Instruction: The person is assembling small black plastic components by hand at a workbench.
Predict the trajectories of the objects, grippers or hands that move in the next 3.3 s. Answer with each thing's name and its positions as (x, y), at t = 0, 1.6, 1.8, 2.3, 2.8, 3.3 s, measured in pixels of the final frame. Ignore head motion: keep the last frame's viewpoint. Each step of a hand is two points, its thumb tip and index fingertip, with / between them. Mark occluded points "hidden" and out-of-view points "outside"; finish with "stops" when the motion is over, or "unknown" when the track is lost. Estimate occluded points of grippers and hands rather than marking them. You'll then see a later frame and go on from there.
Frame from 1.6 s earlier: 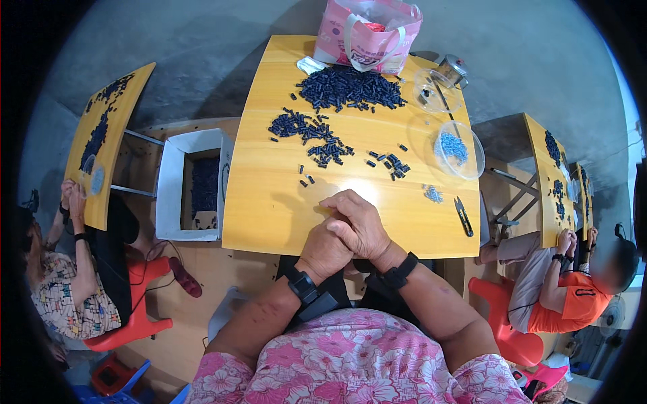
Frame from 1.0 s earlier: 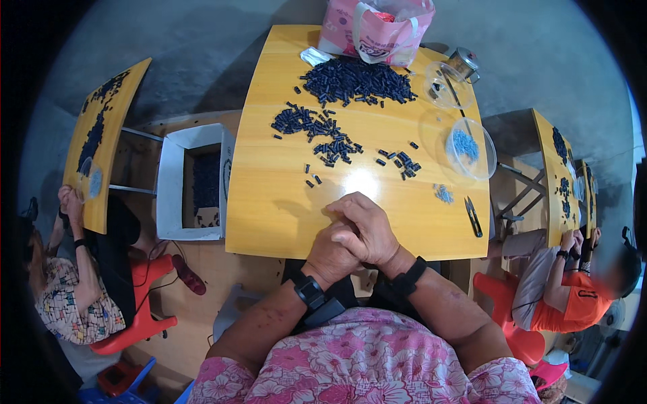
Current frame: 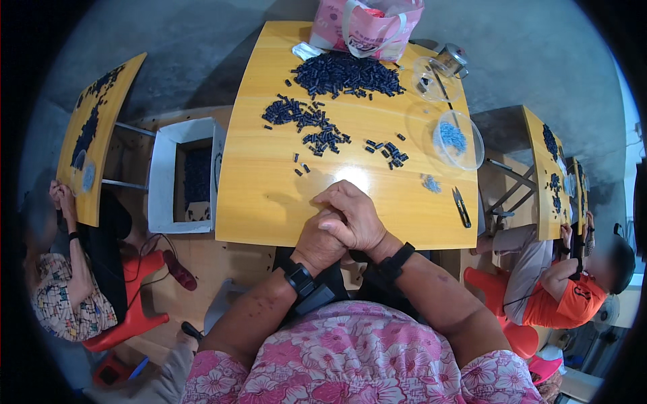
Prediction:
left hand: (354, 232)/(354, 218) (356, 246)/(359, 239) (354, 227)/(356, 222) (353, 224)/(356, 220) (354, 226)/(358, 221) (353, 222)/(353, 216)
right hand: (318, 227)/(321, 199) (445, 257)/(451, 247) (441, 243)/(443, 237) (376, 157)/(374, 152) (370, 162)/(374, 158) (358, 231)/(363, 221)

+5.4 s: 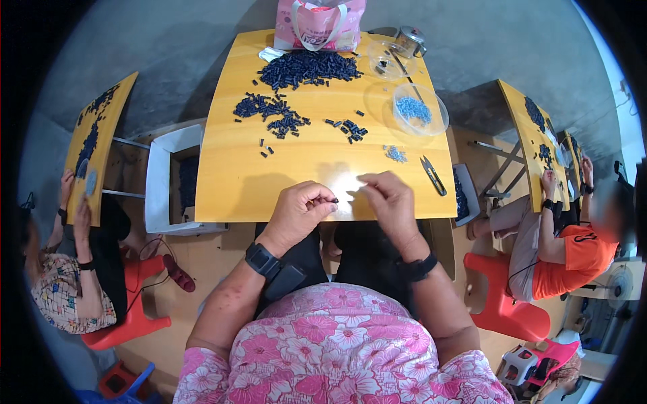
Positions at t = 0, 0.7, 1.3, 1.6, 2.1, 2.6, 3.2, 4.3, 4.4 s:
right hand: (367, 191)/(362, 181) (390, 154)/(391, 152) (388, 157)/(387, 155) (388, 155)/(389, 157) (382, 161)/(384, 159) (378, 167)/(377, 166) (352, 189)/(351, 185) (347, 199)/(348, 195) (348, 199)/(348, 194)

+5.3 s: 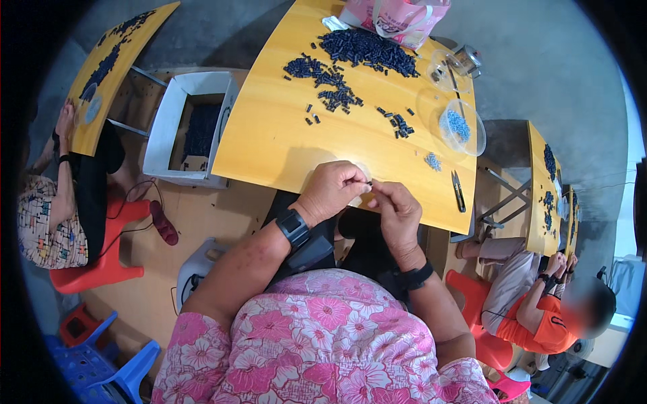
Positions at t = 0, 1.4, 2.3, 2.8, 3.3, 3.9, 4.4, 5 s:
small black plastic sleeve: (396, 134) (398, 136) (383, 178) (381, 180) (375, 183) (384, 180) (376, 180) (376, 181)
right hand: (378, 195)/(373, 186) (400, 140)/(400, 134) (387, 178)/(381, 172) (385, 180)/(380, 175) (379, 186)/(372, 179) (387, 181)/(381, 173) (382, 180)/(374, 172) (381, 181)/(374, 174)

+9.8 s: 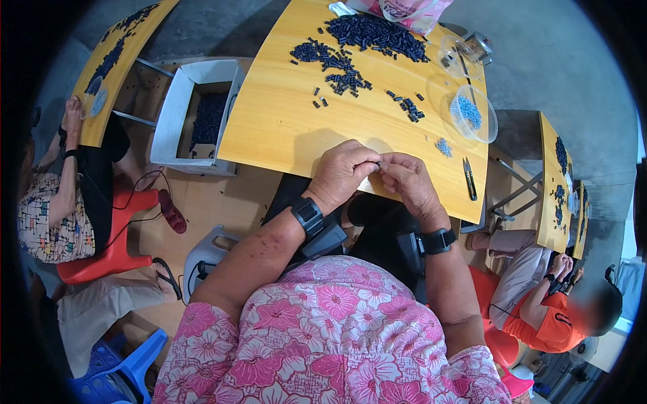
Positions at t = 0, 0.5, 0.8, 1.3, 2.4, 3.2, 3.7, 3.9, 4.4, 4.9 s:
small black plastic sleeve: hidden hidden (392, 163) (389, 163) (386, 163) (380, 164) stops
right hand: (383, 165)/(374, 167) (381, 165)/(373, 167) (388, 165)/(379, 157) (391, 162)/(386, 155) (390, 161)/(383, 157) (386, 161)/(379, 160) stops

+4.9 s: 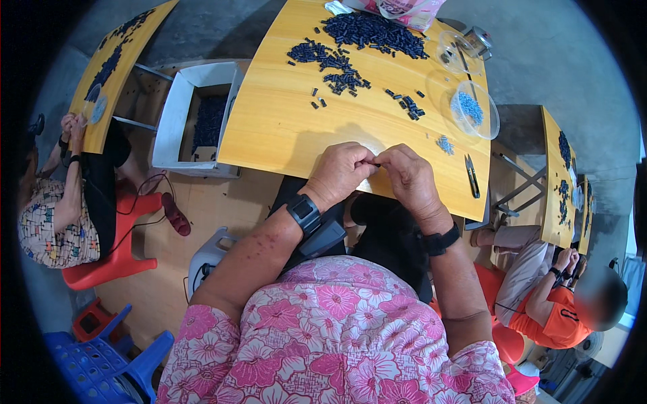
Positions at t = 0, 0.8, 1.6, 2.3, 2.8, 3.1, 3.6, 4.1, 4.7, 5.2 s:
right hand: (385, 168)/(380, 161) (384, 163)/(378, 158) (386, 162)/(382, 159) (385, 158)/(380, 160) (384, 163)/(378, 162) (382, 162)/(378, 162) (382, 167)/(380, 167) (379, 127)/(376, 117) (345, 141)/(343, 131) (337, 151)/(338, 139)

